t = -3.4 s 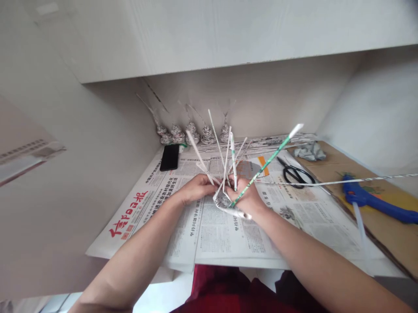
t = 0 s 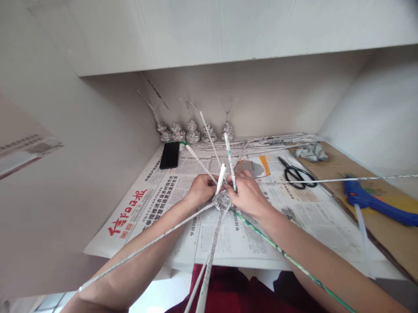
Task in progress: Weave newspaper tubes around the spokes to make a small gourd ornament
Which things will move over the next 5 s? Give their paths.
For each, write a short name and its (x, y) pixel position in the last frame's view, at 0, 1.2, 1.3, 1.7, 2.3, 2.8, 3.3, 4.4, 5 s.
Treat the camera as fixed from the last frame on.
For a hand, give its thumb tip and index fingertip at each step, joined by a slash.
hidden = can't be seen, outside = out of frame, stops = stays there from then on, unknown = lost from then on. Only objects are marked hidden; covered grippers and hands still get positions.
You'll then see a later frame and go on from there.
woven newspaper gourd with long spokes: (223, 201) (228, 200) (230, 200) (230, 202) (230, 204) (222, 190) (218, 191) (221, 196) (223, 199)
left hand: (226, 188)/(226, 182) (228, 188)/(228, 186) (229, 188)/(229, 187) (230, 191)/(224, 186) (230, 193)/(223, 190) (222, 183)/(216, 180) (220, 183)/(218, 180) (221, 185)/(216, 184) (224, 186)/(220, 186)
right hand: (227, 185)/(228, 186) (231, 177)/(231, 178) (229, 178)/(230, 178) (226, 180)/(225, 181) (234, 170)/(234, 177) (235, 173)/(233, 177) (225, 181)/(227, 182) (233, 183)/(231, 184) (235, 188)/(232, 191)

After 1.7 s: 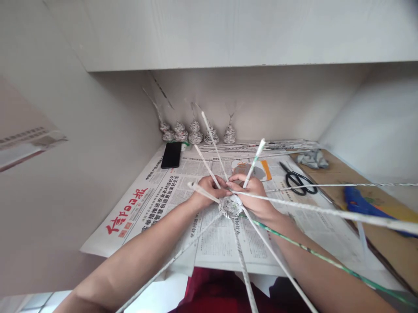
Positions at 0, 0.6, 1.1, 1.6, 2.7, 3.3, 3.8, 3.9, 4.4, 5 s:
woven newspaper gourd with long spokes: (231, 205) (232, 207) (224, 192) (220, 193) (222, 198) stops
left hand: (232, 194)/(226, 188) (232, 196)/(225, 192) (225, 185)/(219, 182) (222, 185)/(220, 182) (223, 187)/(218, 187) (226, 188)/(222, 188) (225, 188)/(224, 186) (224, 188)/(223, 185) (221, 186)/(222, 181) (222, 187)/(223, 185)
right hand: (229, 182)/(228, 183) (238, 173)/(237, 180) (238, 176)/(236, 180) (228, 184)/(230, 184) (236, 186)/(233, 187) (237, 191)/(233, 194) (236, 189)/(232, 188) (234, 187)/(233, 187) (221, 199)/(223, 196) (228, 187)/(231, 186)

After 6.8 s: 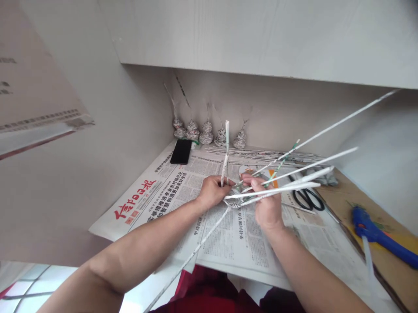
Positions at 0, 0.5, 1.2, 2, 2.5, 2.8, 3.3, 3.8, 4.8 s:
left hand: (230, 188)/(235, 185) (229, 189)/(234, 187) (229, 188)/(235, 186) (233, 190)/(233, 187) (233, 190)/(235, 187) (233, 192)/(235, 183) (234, 197)/(235, 194) (230, 191)/(233, 187) (227, 185)/(227, 182)
right hand: (251, 180)/(247, 181) (243, 187)/(252, 166) (242, 192)/(243, 198) (240, 195)/(237, 196) (241, 197)/(237, 196) (244, 196)/(237, 194) (240, 197)/(236, 199) (240, 191)/(237, 191) (233, 194)/(230, 185)

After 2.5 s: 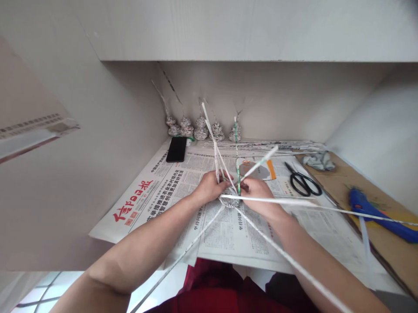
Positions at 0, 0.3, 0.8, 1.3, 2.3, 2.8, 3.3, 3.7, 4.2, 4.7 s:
woven newspaper gourd with long spokes: (230, 197) (230, 195) (229, 198) (229, 196) (227, 186) (228, 187) (229, 184) (230, 186) (230, 191) (232, 193)
left hand: (231, 183)/(232, 180) (230, 184)/(231, 176) (231, 190)/(232, 186) (227, 184)/(230, 179) (224, 178)/(225, 175) (226, 179)/(224, 177) (229, 178)/(224, 178) (227, 180)/(223, 180) (229, 181)/(225, 182) (231, 184)/(225, 184)
right hand: (239, 189)/(235, 189) (242, 188)/(235, 187) (237, 189)/(234, 192) (237, 183)/(234, 184) (231, 187)/(227, 179) (232, 187)/(231, 179) (235, 177)/(236, 177) (240, 180)/(236, 176) (235, 182)/(234, 183) (239, 178)/(239, 179)

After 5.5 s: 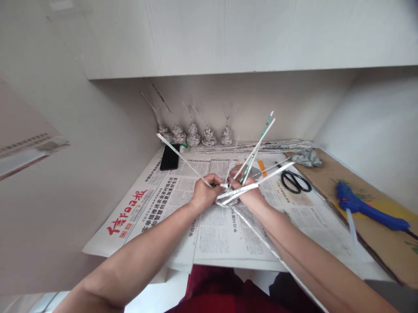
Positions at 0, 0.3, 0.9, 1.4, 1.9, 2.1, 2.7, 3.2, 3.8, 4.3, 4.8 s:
left hand: (227, 186)/(223, 185) (228, 187)/(225, 185) (226, 186)/(223, 187) (222, 186)/(221, 186) (224, 187)/(224, 187) (224, 187)/(226, 187) (226, 187)/(226, 188) (230, 184)/(226, 183) (232, 181)/(230, 177) (230, 183)/(227, 183) (220, 188)/(223, 180)
right hand: (228, 178)/(229, 174) (229, 177)/(229, 174) (239, 171)/(238, 182) (236, 189)/(230, 186) (231, 184)/(232, 186) (231, 183)/(233, 187) (231, 181)/(232, 183) (232, 179)/(231, 180) (237, 177)/(234, 175) (234, 181)/(231, 179) (231, 183)/(228, 185)

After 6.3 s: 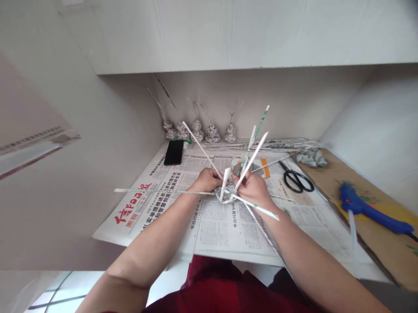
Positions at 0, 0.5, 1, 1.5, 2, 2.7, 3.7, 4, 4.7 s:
right hand: (233, 177)/(237, 181) (235, 173)/(240, 168) (240, 170)/(244, 170) (236, 176)/(238, 175) (239, 184)/(235, 180) (243, 180)/(239, 177) (238, 182)/(236, 184) (236, 182)/(237, 185) (239, 183)/(234, 182)

